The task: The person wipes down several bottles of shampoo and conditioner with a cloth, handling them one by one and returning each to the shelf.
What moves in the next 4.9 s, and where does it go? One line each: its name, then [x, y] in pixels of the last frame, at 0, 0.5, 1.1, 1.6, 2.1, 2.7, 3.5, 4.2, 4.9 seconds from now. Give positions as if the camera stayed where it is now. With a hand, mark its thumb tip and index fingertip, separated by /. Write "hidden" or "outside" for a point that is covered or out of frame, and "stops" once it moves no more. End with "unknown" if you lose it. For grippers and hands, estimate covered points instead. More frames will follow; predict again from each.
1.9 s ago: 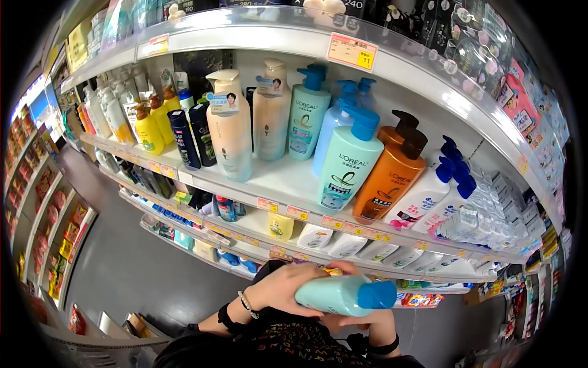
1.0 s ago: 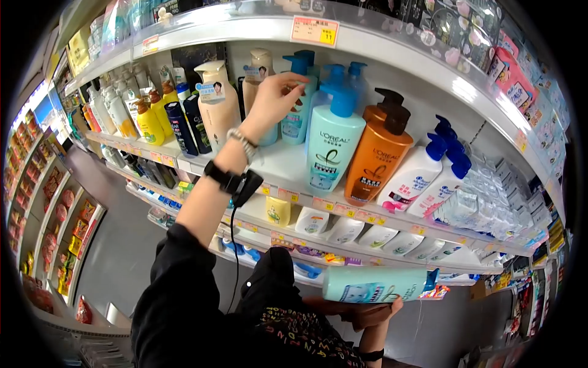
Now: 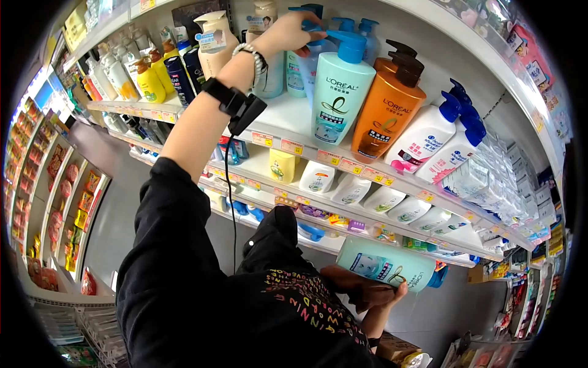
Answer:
teal L'Oreal pump bottle: [388, 265] [379, 257] [379, 258] [376, 261] [373, 259] [375, 262] [381, 265] [385, 272] [375, 267]
light blue pump bottle: [311, 66] [263, 73] [229, 183] [244, 157] [261, 161] [259, 161] [265, 157] stops
light blue pump bottle: [343, 27] [343, 27] [343, 27] [343, 27] [343, 27] [343, 27] [343, 27] [365, 49] [364, 53]
brown cloth: [360, 289] [352, 283] [353, 284] [352, 283] [351, 282] [353, 284] [361, 286] [365, 291] [353, 289]
left hand: [325, 33]/[321, 25] [268, 8]/[261, 3] [221, 158]/[222, 150] [234, 161]/[231, 155] [259, 139]/[258, 134] [257, 137]/[256, 134] [316, 25]/[316, 22] [356, 25]/[358, 18] [343, 50]/[339, 38]
right hand: [406, 283]/[395, 258] [397, 274]/[386, 255] [396, 272]/[385, 256] [394, 274]/[381, 261] [389, 271]/[376, 258] [389, 274]/[379, 262] [391, 280]/[388, 268] [396, 285]/[391, 273] [388, 282]/[383, 270]

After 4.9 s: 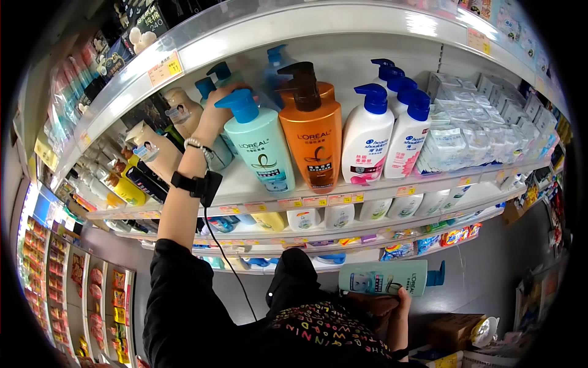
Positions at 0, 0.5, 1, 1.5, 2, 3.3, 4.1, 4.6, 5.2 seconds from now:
teal L'Oreal pump bottle: [386, 278] [387, 280] [387, 277] [379, 276] [388, 277] [363, 267] [377, 273] [378, 266] [387, 266]
light blue pump bottle: [261, 99] [228, 143] [195, 162] [205, 251] [224, 230] [228, 225] [251, 224] [242, 220] [242, 220]
brown cloth: [371, 306] [372, 310] [372, 304] [366, 302] [372, 302] [352, 293] [364, 298] [368, 293] [373, 292]
left hand: [253, 100]/[245, 89] [225, 116]/[216, 115] [151, 155]/[147, 156] [176, 239]/[170, 238] [210, 228]/[204, 230] [211, 218]/[208, 220] [242, 205]/[238, 201] [212, 180]/[216, 172] [254, 59]/[257, 57]
right hand: [402, 287]/[397, 276] [402, 290]/[400, 276] [400, 285]/[396, 274] [392, 283]/[386, 275] [397, 286]/[391, 278] [377, 270]/[371, 262] [385, 280]/[389, 272] [391, 272]/[391, 265] [399, 274]/[402, 264]

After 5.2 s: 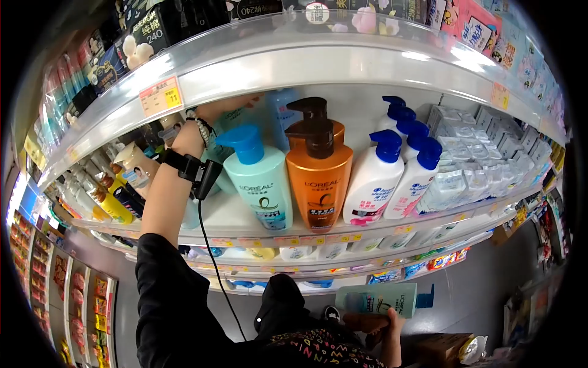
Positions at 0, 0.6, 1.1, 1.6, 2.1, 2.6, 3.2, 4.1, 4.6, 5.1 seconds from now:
teal L'Oreal pump bottle: [379, 300] [380, 298] [386, 290] [384, 291] [378, 293] [373, 299] [365, 310] [362, 318] stops
light blue pump bottle: [283, 112] [283, 115] [278, 124] [267, 120] [227, 125] [174, 235] [207, 272] [215, 265] [219, 266] [226, 265]
brown cloth: [366, 324] [366, 320] [371, 314] [371, 314] [365, 316] [360, 324] [359, 334] [357, 340] stops
left hand: [259, 84]/[262, 82] [267, 92]/[267, 88] [247, 116]/[246, 111] [263, 93]/[261, 86] [207, 100]/[208, 91] [138, 196]/[139, 186] [193, 265]/[192, 265] [210, 250]/[208, 250] [215, 240]/[210, 234] [225, 236]/[215, 228]
right hand: [391, 308]/[394, 297] [392, 304]/[393, 296] [397, 296]/[398, 288] [398, 296]/[396, 289] [394, 297]/[388, 289] [389, 304]/[379, 296] [379, 314]/[373, 306] [376, 322]/[370, 311] stops

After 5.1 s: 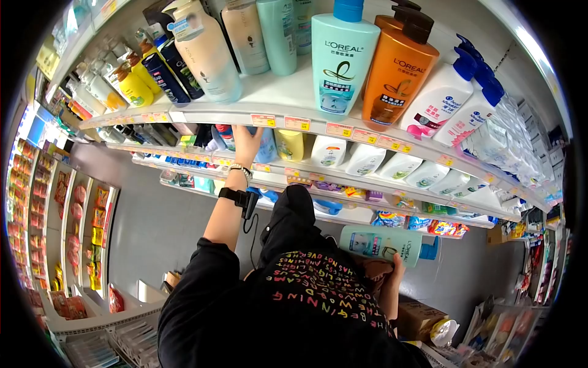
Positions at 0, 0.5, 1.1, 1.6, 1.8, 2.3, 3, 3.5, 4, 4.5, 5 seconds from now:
teal L'Oreal pump bottle: [384, 244] [388, 246] [371, 215] [312, 174] [251, 85] [278, 43] [288, 48] [308, 18] [340, 14] [343, 16] [346, 15]
brown cloth: [376, 270] [380, 273] [384, 252] [403, 250] [395, 264] [399, 260] [390, 259] [394, 262] [392, 258] [392, 257] [385, 250]
left hand: [261, 122]/[251, 112] [273, 159]/[239, 150] [360, 236]/[363, 200] [301, 211]/[296, 166] [256, 112]/[230, 89] [290, 51]/[270, 42] [295, 59]/[286, 42] [308, 40]/[311, 39] [312, 48]/[325, 52] [320, 48]/[322, 48] [312, 47]/[328, 51]
right hand: [395, 253]/[392, 245] [400, 256]/[395, 247] [414, 220]/[401, 206] [433, 245]/[415, 242] [434, 250]/[416, 250] [434, 247]/[418, 247] [421, 239]/[405, 242] [424, 244]/[408, 246] [423, 239]/[407, 243] [422, 240]/[407, 243] [412, 230]/[399, 233]

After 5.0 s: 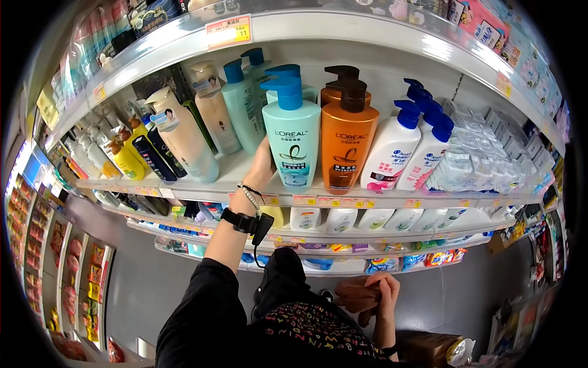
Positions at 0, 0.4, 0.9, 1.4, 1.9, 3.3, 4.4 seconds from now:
teal L'Oreal conditioner pump bottle: [243, 109] [243, 109] [243, 109] [243, 109] [243, 109] [247, 109] [259, 236]
brown cloth: [358, 298] [360, 300] [355, 297] [355, 297] [358, 300] [362, 304] [381, 276]
left hand: [271, 128]/[287, 128] [273, 128]/[287, 127] [274, 129]/[288, 129] [279, 130]/[283, 124] [278, 129]/[285, 125] [257, 118]/[232, 111] [282, 242]/[260, 220]
right hand: [382, 277]/[371, 282] [381, 277]/[369, 283] [379, 275]/[368, 280] [378, 274]/[366, 280] [379, 278]/[369, 283] [387, 282]/[376, 287] [397, 266]/[415, 249]

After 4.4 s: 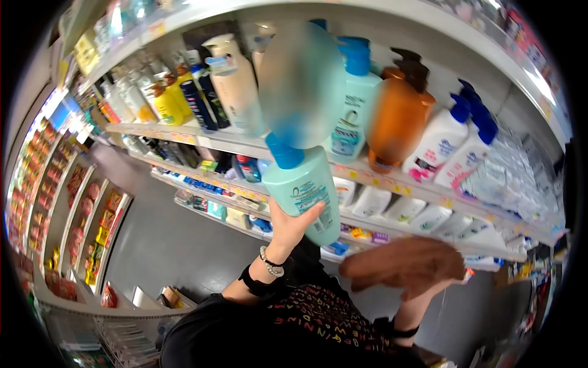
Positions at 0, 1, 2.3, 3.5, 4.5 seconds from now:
teal L'Oreal conditioner pump bottle: [303, 191] [365, 277] [363, 268] [381, 241] [366, 278]
brown cloth: [404, 265] [411, 293] [426, 273] [379, 268] [412, 298]
left hand: [323, 204]/[304, 178] [350, 293]/[378, 266] [339, 259]/[379, 267] [368, 241]/[383, 240] [363, 271]/[385, 255]
right hand: [422, 257]/[442, 245] [410, 276]/[394, 249] [461, 254]/[442, 223] [361, 283]/[384, 248] [402, 284]/[410, 263]

